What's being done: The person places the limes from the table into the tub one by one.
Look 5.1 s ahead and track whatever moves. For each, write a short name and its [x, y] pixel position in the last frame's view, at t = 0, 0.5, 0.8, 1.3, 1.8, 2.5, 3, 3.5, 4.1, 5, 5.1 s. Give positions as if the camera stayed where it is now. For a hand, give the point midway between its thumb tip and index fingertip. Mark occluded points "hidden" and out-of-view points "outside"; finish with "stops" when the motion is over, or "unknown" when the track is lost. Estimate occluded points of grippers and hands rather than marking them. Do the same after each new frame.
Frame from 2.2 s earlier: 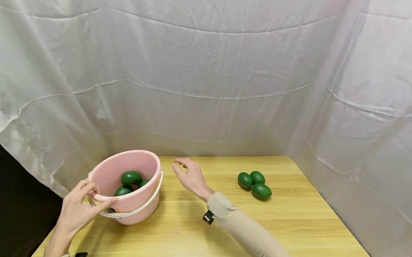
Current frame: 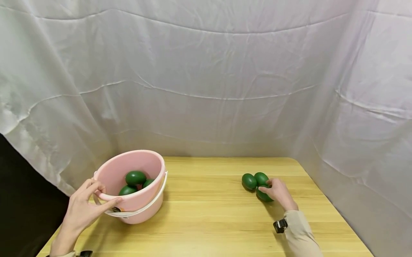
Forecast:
green lime: [265, 193] [266, 194] [266, 193] [266, 187] [254, 181] [234, 177] [225, 173] [205, 169] [183, 161] [151, 161] [150, 161]
right hand: [264, 186] [264, 192] [263, 189] [261, 186] [249, 180] [228, 177] [219, 174] [199, 171] [176, 162] [147, 161] [146, 161]

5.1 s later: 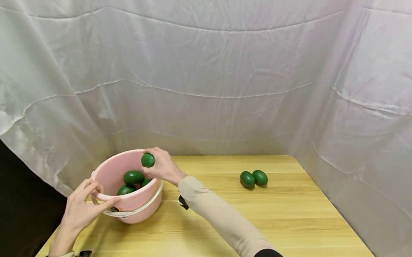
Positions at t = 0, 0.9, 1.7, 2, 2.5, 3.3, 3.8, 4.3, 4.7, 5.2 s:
green lime: [148, 160] [143, 171] stops
green lime: [247, 179] [247, 179] [247, 179] [247, 179] [247, 179] [247, 179] [247, 179] [243, 179] [240, 179] [234, 180]
right hand: [144, 160] [145, 160] [166, 160] [177, 162] [198, 165] [230, 167] [241, 174] [242, 175] [238, 178] [231, 179]

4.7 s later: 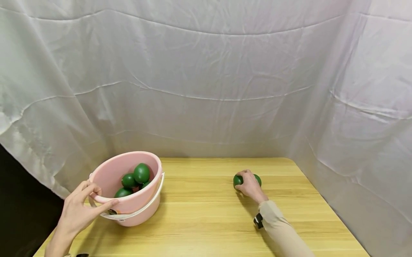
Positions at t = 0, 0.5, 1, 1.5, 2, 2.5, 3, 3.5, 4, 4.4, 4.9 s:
green lime: [239, 181] [233, 182] [233, 175] [226, 170] [212, 168] [200, 164] [184, 163] [168, 158] [155, 158] [143, 167] [134, 191]
right hand: [237, 180] [230, 181] [230, 176] [223, 172] [208, 168] [196, 165] [180, 164] [164, 160] [153, 158] [140, 166] [143, 164]

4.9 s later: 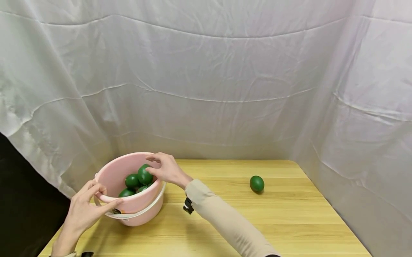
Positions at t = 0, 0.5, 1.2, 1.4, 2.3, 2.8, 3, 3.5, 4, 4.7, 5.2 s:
green lime: [257, 183] [257, 183] [257, 183] [257, 183] [257, 183] [257, 183] [257, 183] [256, 182] [255, 180] [252, 179] [246, 173]
right hand: [147, 164] [152, 164] [166, 165] [172, 166] [208, 169] [227, 169] [236, 169] [249, 174] [254, 178] [249, 179] [244, 174]

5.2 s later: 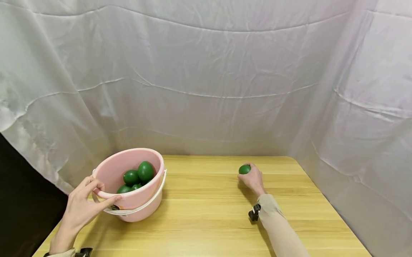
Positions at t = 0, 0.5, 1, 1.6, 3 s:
green lime: [245, 170] [235, 167] [220, 168] [197, 171] [157, 159]
right hand: [243, 171] [232, 168] [216, 169] [192, 172] [156, 159]

